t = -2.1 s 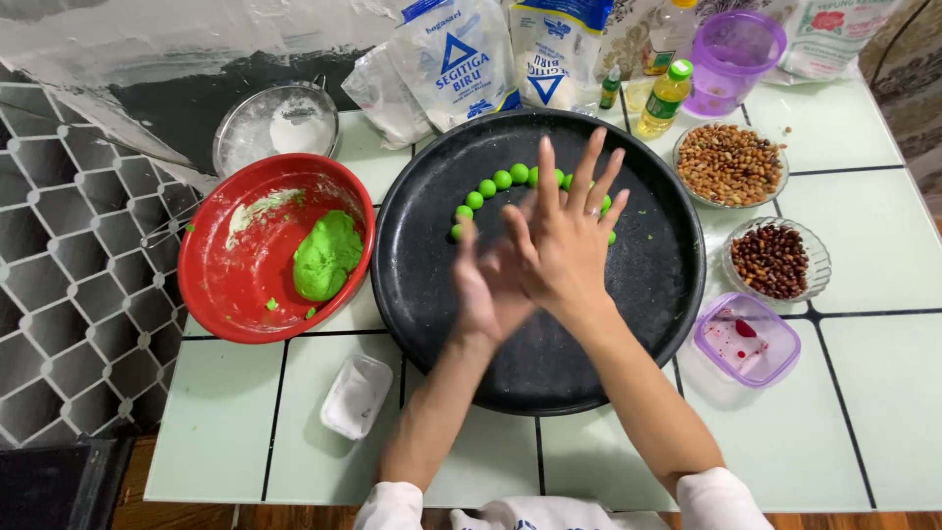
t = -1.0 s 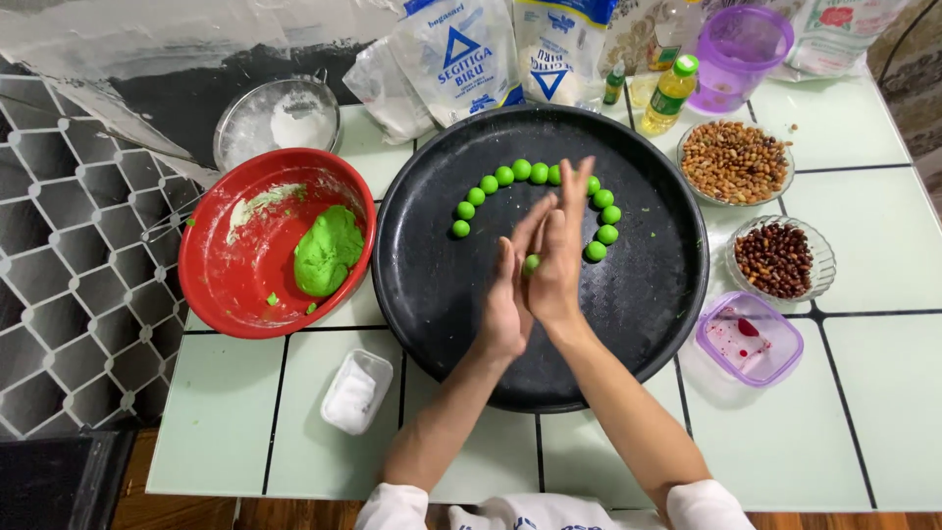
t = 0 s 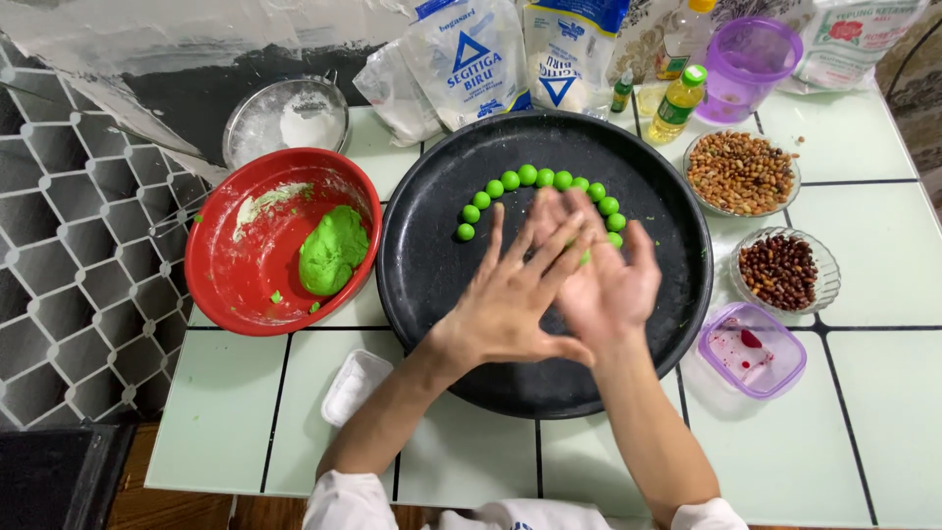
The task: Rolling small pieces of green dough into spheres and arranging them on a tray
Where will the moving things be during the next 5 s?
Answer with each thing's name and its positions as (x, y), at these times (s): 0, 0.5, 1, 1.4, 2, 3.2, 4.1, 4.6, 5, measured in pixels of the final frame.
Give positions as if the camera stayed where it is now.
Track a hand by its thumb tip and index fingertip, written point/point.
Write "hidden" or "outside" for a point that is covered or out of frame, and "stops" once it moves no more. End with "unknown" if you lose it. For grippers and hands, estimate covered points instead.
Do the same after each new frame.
small green dough ball: (584, 258) (599, 257) (567, 249) (564, 250) (594, 263) (567, 253) hidden hidden hidden
left hand: (594, 367)/(595, 237) (604, 408)/(609, 269) (606, 380)/(607, 248) (610, 381)/(605, 254) (615, 420)/(632, 287) (617, 373)/(587, 246) (475, 245)/(535, 192) (445, 250)/(518, 195) (467, 238)/(543, 196)
right hand: (626, 221)/(564, 193) (629, 207)/(571, 181) (586, 224)/(528, 207) (591, 225)/(538, 202) (604, 217)/(558, 192) (605, 235)/(559, 217) (476, 278)/(469, 219) (486, 260)/(508, 187) (513, 253)/(537, 183)

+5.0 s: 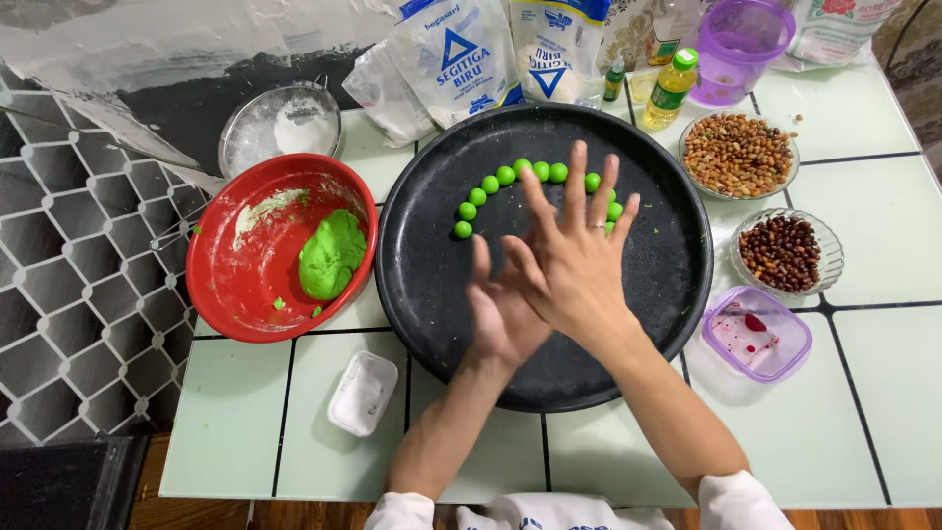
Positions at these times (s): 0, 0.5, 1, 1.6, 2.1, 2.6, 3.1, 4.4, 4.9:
small green dough ball: hidden (544, 284) (569, 275) (581, 260) stops
left hand: (458, 233)/(531, 187) (505, 244)/(557, 245) (583, 287)/(588, 264) (594, 271)/(589, 249) (588, 273)/(586, 245) (595, 273)/(592, 247) (589, 274)/(577, 264) (327, 255)/(338, 247) (327, 251)/(338, 236)
right hand: (505, 246)/(526, 175) (638, 182)/(659, 127) (717, 195)/(725, 147) (708, 203)/(733, 151) (710, 203)/(735, 152) (710, 202)/(738, 151) (666, 206)/(670, 177) (347, 210)/(327, 200) (348, 207)/(329, 196)

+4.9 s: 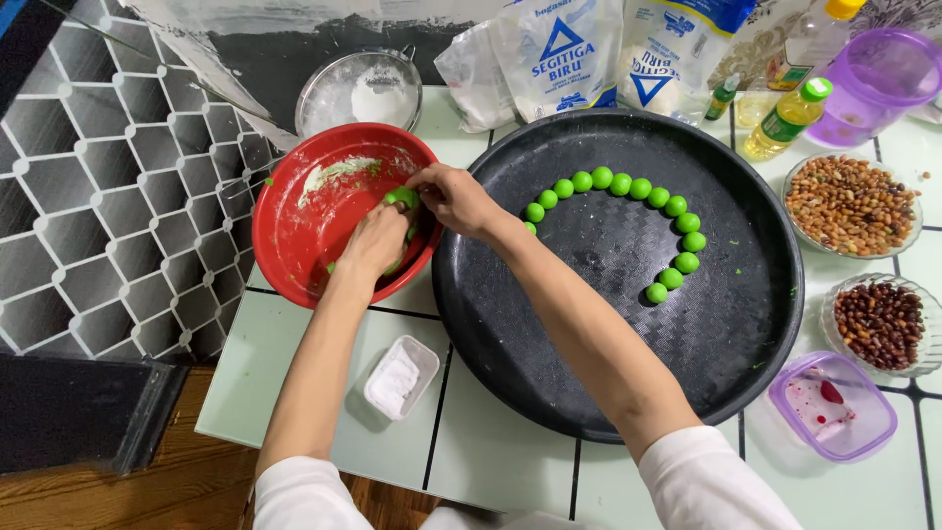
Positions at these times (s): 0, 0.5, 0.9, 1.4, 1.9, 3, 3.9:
small piece of green dough: hidden hidden (399, 219) (377, 197) (383, 200) (654, 292) (618, 247)
left hand: (390, 233)/(403, 219) (396, 233)/(403, 217) (398, 228)/(401, 204) (397, 205)/(380, 179) (369, 174)/(380, 169) (629, 278)/(671, 231) (604, 245)/(607, 226)
right hand: (425, 196)/(408, 182) (426, 196)/(408, 183) (429, 198)/(408, 186) (427, 201)/(407, 189) (414, 187)/(404, 164) (698, 263)/(742, 198) (611, 264)/(616, 223)

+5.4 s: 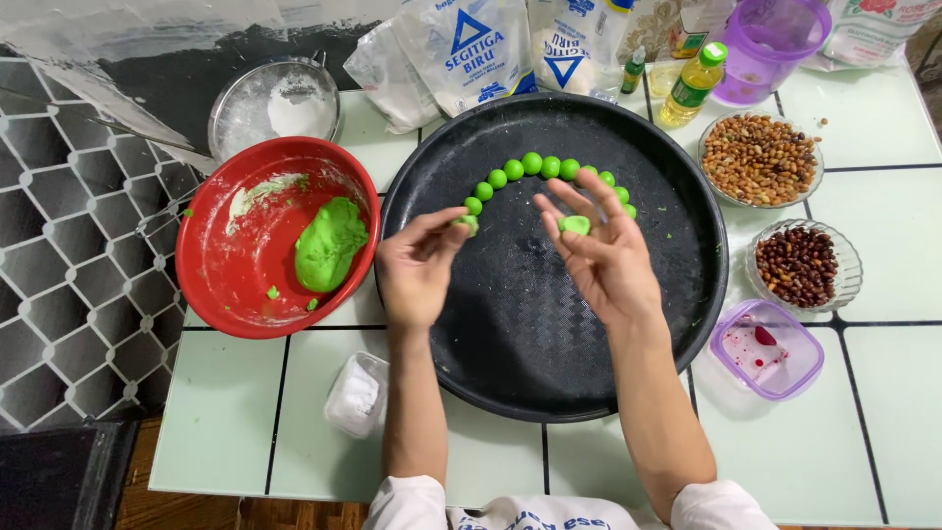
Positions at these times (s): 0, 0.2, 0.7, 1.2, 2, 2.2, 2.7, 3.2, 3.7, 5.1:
small piece of green dough: (574, 225) (555, 246) (558, 258) (584, 240) (526, 231) (521, 230) (572, 232) (549, 235) (480, 232) (583, 210)
left hand: (464, 230)/(457, 203) (515, 243)/(516, 224) (528, 262)/(534, 239) (325, 239)/(274, 209) (499, 228)/(534, 225) (492, 241)/(532, 237) (545, 255)/(498, 185) (556, 243)/(558, 206) (469, 215)/(504, 238) (458, 216)/(524, 180)
right hand: (575, 226)/(578, 179) (539, 251)/(523, 213) (536, 258)/(527, 228) (593, 213)/(594, 181) (607, 214)/(589, 194) (578, 228)/(571, 195) (565, 235)/(555, 224) (648, 233)/(580, 182) (570, 239)/(551, 204) (589, 217)/(578, 189)

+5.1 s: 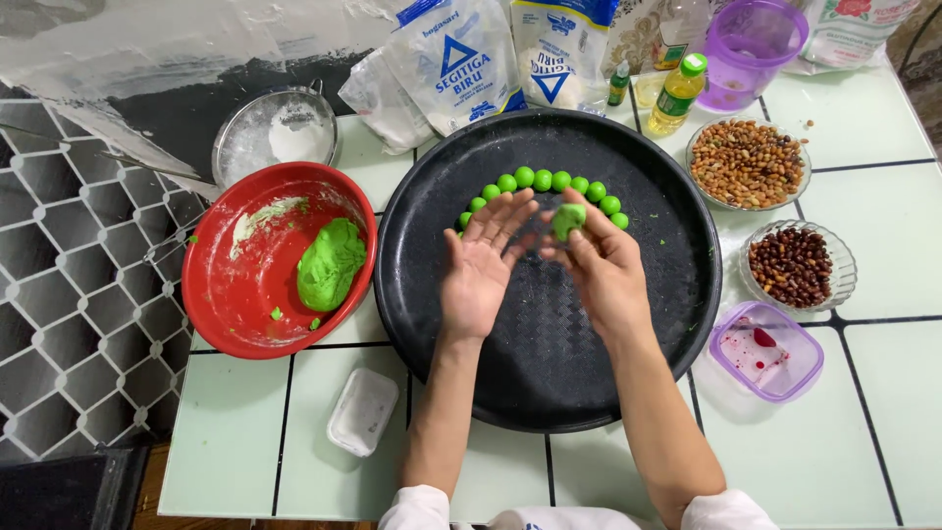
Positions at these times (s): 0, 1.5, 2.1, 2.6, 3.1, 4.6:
small piece of green dough: (568, 219) (546, 247) (547, 239) (500, 239) (549, 253) (494, 231)
left hand: (445, 230)/(509, 193) (548, 257)/(542, 204) (523, 239)/(535, 216) (494, 233)/(505, 206) (544, 248)/(555, 227) (499, 242)/(492, 194)
right hand: (574, 226)/(562, 199) (546, 254)/(558, 194) (565, 235)/(555, 198) (562, 246)/(565, 196) (557, 265)/(564, 195) (545, 272)/(539, 207)

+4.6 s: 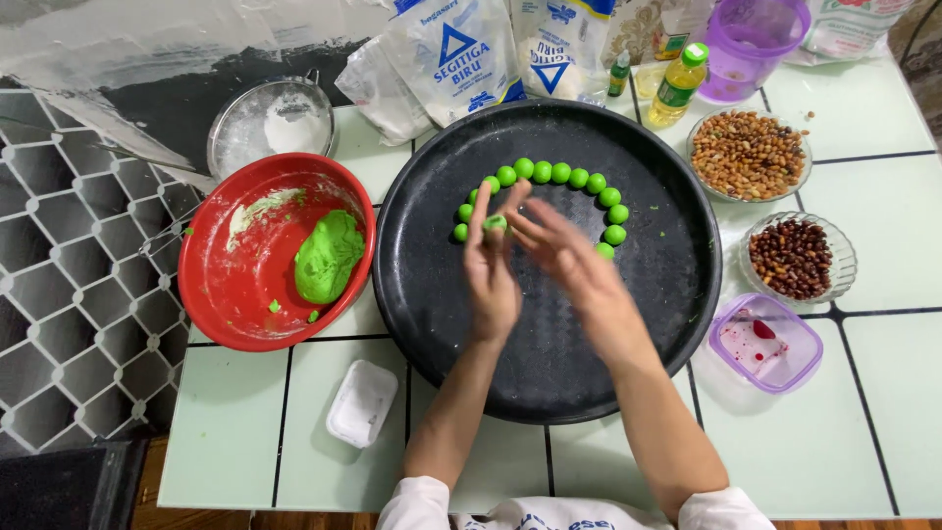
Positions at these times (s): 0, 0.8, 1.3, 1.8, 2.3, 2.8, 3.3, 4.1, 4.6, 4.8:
small piece of green dough: (495, 224) (554, 219) (543, 225) (552, 215) (544, 221) (545, 215) (536, 224) (484, 213) (529, 238) (541, 215)
left hand: (500, 235)/(492, 187) (519, 241)/(549, 210) (523, 231)/(532, 194) (529, 227)/(549, 208) (530, 233)/(539, 204) (521, 232)/(537, 206) (526, 225)/(534, 188) (479, 210)/(496, 191) (530, 230)/(536, 200) (513, 228)/(537, 204)
right hand: (546, 265)/(540, 200) (563, 224)/(581, 172) (535, 238)/(538, 188) (567, 221)/(575, 178) (539, 232)/(542, 181) (555, 219)/(564, 166) (542, 232)/(541, 183) (555, 228)/(546, 186) (542, 256)/(541, 188) (553, 228)/(565, 174)

